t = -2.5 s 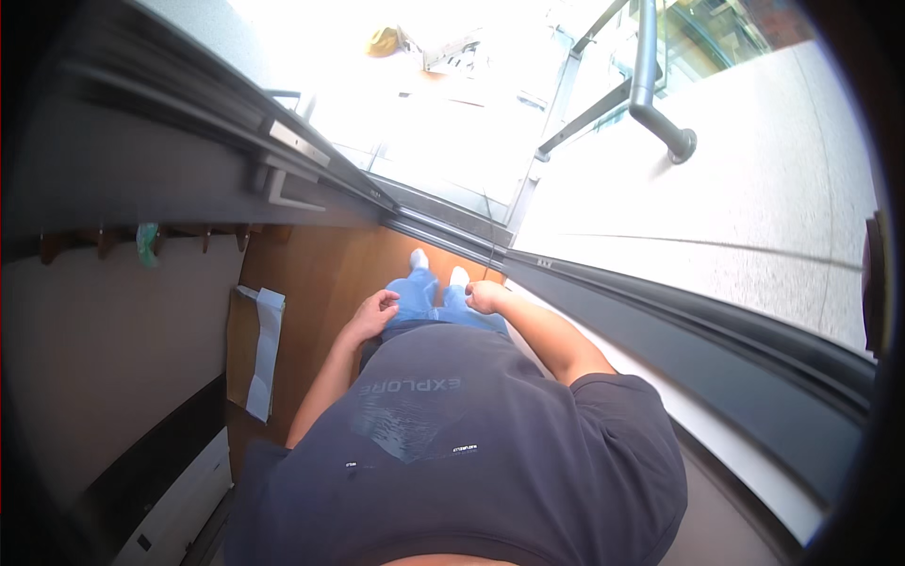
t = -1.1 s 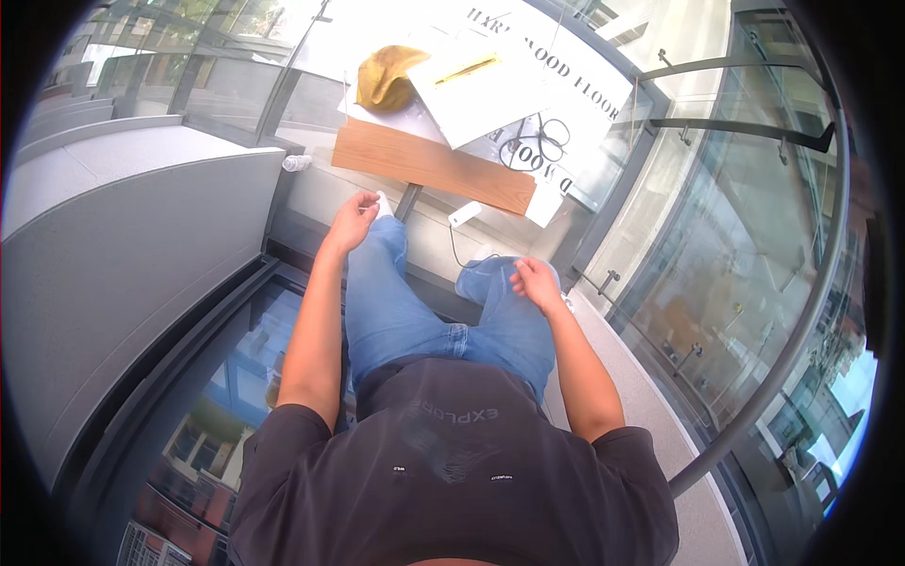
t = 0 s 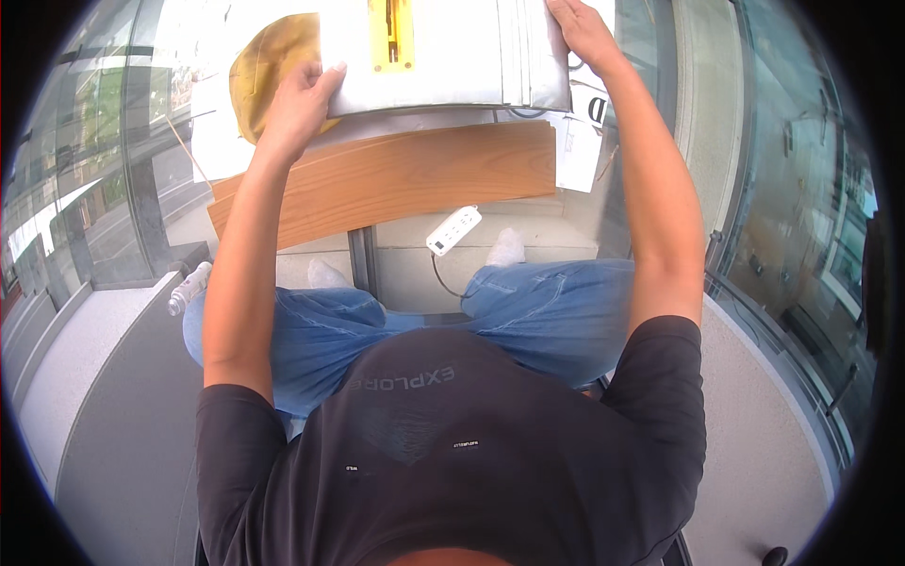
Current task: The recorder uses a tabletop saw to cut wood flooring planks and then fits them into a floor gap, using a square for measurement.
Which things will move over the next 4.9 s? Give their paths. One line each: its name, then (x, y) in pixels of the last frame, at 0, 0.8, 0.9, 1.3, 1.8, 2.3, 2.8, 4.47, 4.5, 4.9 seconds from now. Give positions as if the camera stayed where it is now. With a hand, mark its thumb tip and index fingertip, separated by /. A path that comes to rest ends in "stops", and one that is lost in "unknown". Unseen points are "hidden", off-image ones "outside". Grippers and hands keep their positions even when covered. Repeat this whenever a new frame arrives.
saw power cord with plug: (573, 64) (586, 49) (585, 67) (593, 156) (584, 136) (607, 122) (607, 100) (593, 84) stops
white power strip: (452, 229) (452, 229) (452, 229) (486, 235) (537, 216) (603, 163) (598, 164) stops
brown wood flooring plank: (385, 178) (385, 178) (385, 178) (385, 178) (385, 178) (385, 178) (385, 178) (384, 192) (386, 197) (390, 188)
left hand: (337, 66)/(331, 78) (279, 96)/(314, 88) (355, 166)/(365, 180) (469, 261)/(455, 241) (533, 258)/(528, 240) (435, 221)/(431, 197) (424, 242)/(421, 220) (268, 237)/(279, 241) (265, 242)/(275, 244) (259, 237)/(261, 231)
right hand: outside/(554, 6) (575, 40)/(573, 42) (575, 84)/(577, 72) (524, 214)/(528, 214) (527, 213)/(530, 207) (610, 159)/(617, 147) (605, 159)/(612, 165) (598, 71)/(611, 62) (585, 110)/(600, 99) (550, 162)/(561, 164)

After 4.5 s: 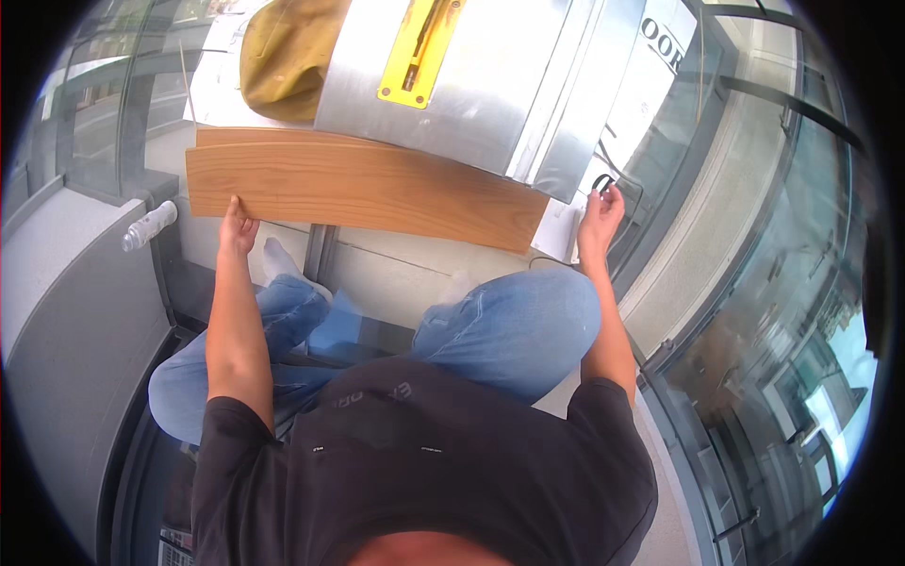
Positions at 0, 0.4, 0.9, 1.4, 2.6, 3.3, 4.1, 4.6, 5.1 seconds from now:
brown wood flooring plank: (368, 188) (375, 185) (351, 246) outside outside outside stops
left hand: (235, 194)/(245, 198) (230, 190)/(235, 183) (177, 328)/(172, 269) unknown
right hand: (593, 193)/(613, 187) (536, 226)/(547, 230) (615, 267)/(610, 250) (797, 188)/(789, 149) (668, 52)/(664, 56) (663, 57)/(666, 62) (661, 62)/(666, 66) stops

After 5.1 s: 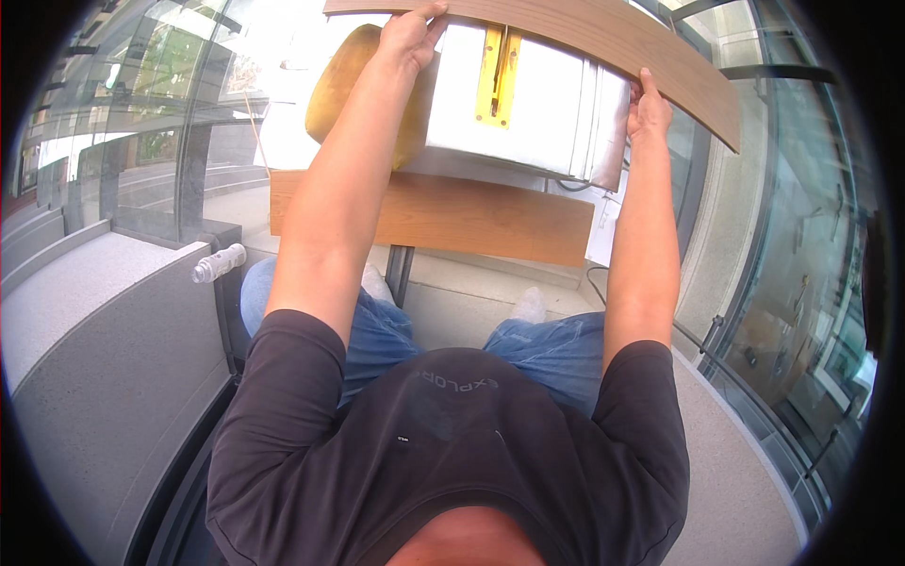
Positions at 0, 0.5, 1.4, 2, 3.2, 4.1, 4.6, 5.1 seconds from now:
brown wood flooring plank: (552, 17) (556, 22) (553, 25) (554, 27) (552, 38) (552, 41) (548, 45) (545, 48)
left hand: outside (444, 10)/(432, 5) (441, 15)/(430, 10) (442, 19)/(432, 17) (440, 34)/(430, 31) (436, 44)/(425, 39) (434, 50)/(425, 46) (433, 56)/(425, 51)
right hand: (641, 71)/(646, 74) (643, 75)/(648, 77) (643, 82)/(647, 84) (643, 86)/(647, 89) (641, 99)/(644, 102) (641, 108)/(642, 111) (641, 115)/(642, 118) (641, 119)/(642, 125)

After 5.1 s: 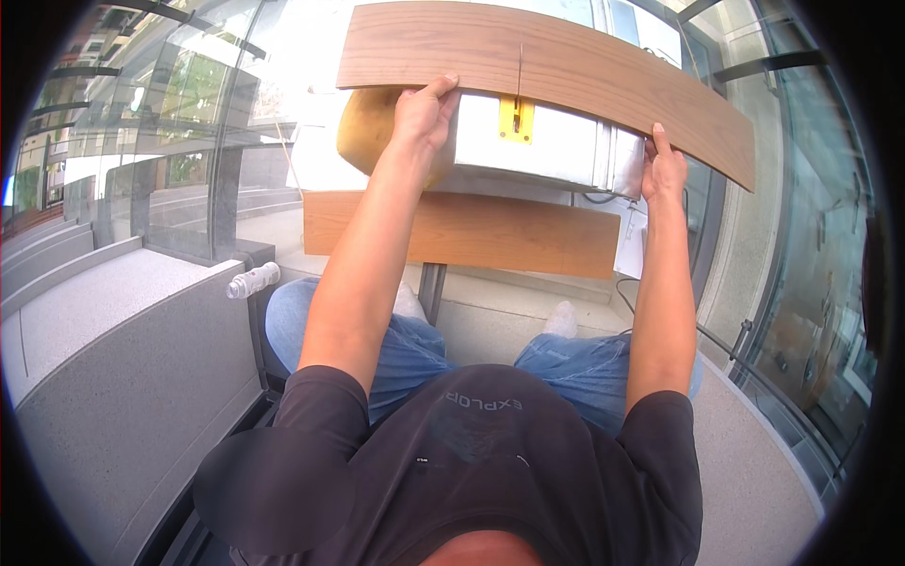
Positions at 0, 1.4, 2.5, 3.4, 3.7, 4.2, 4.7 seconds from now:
brown wood flooring plank: (559, 61) (561, 80) (563, 87) (559, 92) stops
left hand: (452, 76)/(445, 72) (449, 94)/(443, 91) (450, 103)/(444, 100) (449, 112)/(445, 108) stops
right hand: (657, 124)/(658, 130) (654, 143)/(656, 144) (655, 150)/(655, 151) (655, 158)/(657, 159) stops

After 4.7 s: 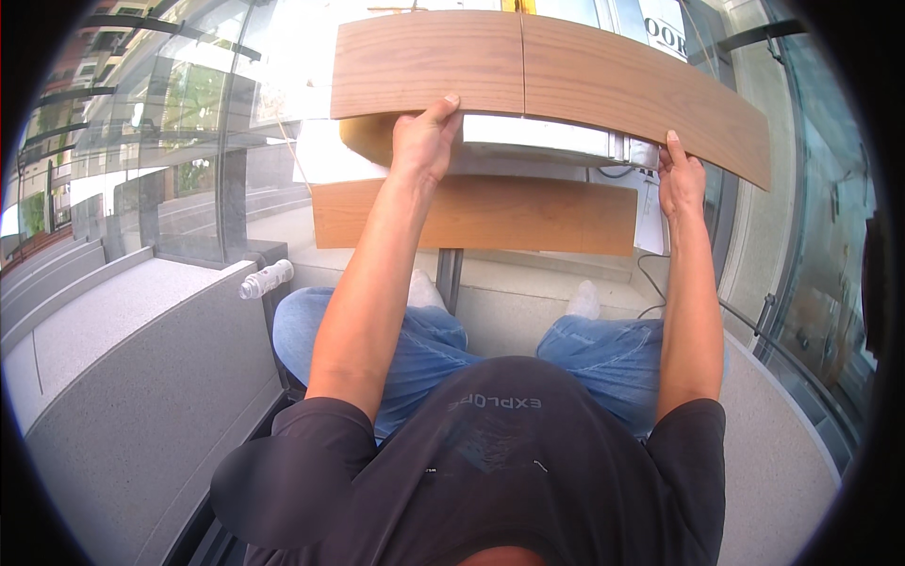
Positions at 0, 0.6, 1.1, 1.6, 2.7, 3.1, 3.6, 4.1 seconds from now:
brown wood flooring plank: (561, 68) (560, 73) (677, 103) (684, 121) (679, 74) stops
brown wood flooring plank: (475, 214) (475, 214) (475, 214) (475, 214) (456, 218) (468, 231) (494, 196) outside
left hand: (453, 97)/(448, 92) (452, 99)/(446, 94) (399, 65)/(385, 51) (114, 224)/(125, 197) (293, 175)/(299, 179) (300, 212)/(305, 225) (179, 228)/(192, 208) outside
right hand: (671, 133)/(672, 136) (671, 134)/(670, 135) (708, 118)/(702, 115) (708, 120)/(710, 119) (634, 223)/(639, 233) (637, 234)/(635, 249) (761, 226)/(752, 185) outside

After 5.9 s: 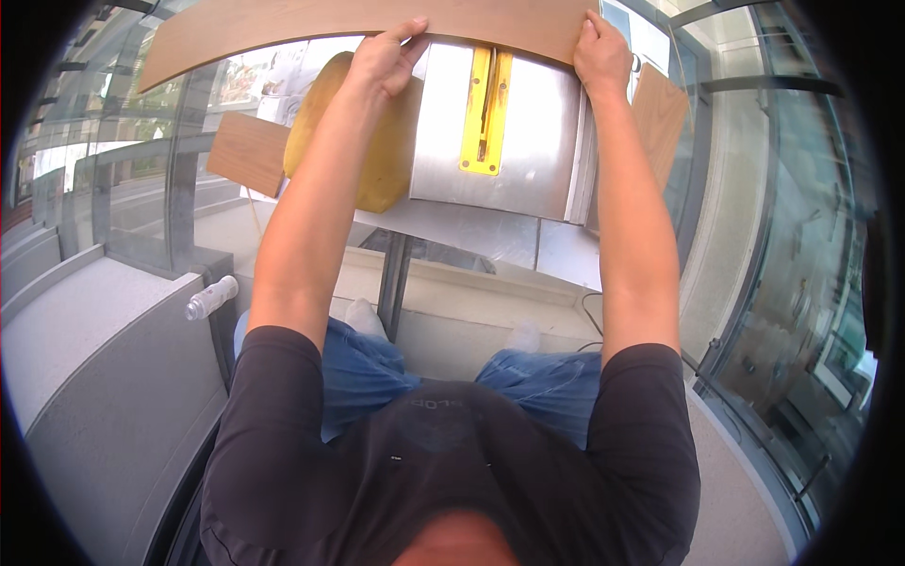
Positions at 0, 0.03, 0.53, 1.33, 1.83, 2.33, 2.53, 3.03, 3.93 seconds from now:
left hand: (420, 21)/(415, 18) (420, 21)/(415, 18) (416, 22)/(410, 19) (417, 22)/(409, 19) (416, 24)/(408, 20) (415, 26)/(408, 22) (415, 27)/(407, 22) (417, 34)/(408, 28) (414, 45)/(409, 42)

